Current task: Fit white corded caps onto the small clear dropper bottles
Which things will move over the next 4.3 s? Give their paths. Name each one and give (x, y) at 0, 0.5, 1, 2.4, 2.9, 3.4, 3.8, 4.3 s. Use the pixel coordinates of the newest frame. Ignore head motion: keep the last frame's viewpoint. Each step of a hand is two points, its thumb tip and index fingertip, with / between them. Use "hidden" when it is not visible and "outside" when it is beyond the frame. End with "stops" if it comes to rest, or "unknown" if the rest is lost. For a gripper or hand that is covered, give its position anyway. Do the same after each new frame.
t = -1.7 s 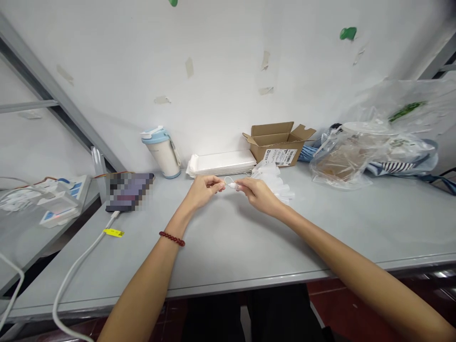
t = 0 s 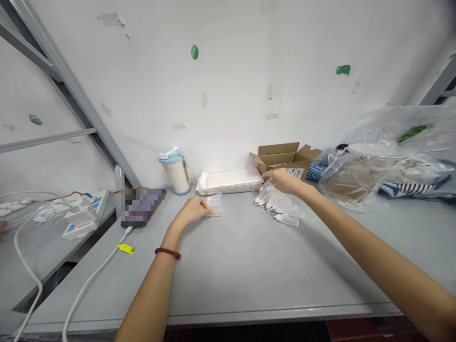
small clear dropper bottle with white cap: (266, 183) (263, 182) (239, 197) stops
left hand: (214, 212)/(206, 212) (217, 203)/(208, 209) (231, 195)/(231, 200) (235, 199)/(233, 203) stops
right hand: (273, 179)/(263, 179) (268, 179)/(263, 179) (252, 192)/(249, 195) (253, 194)/(251, 197) stops

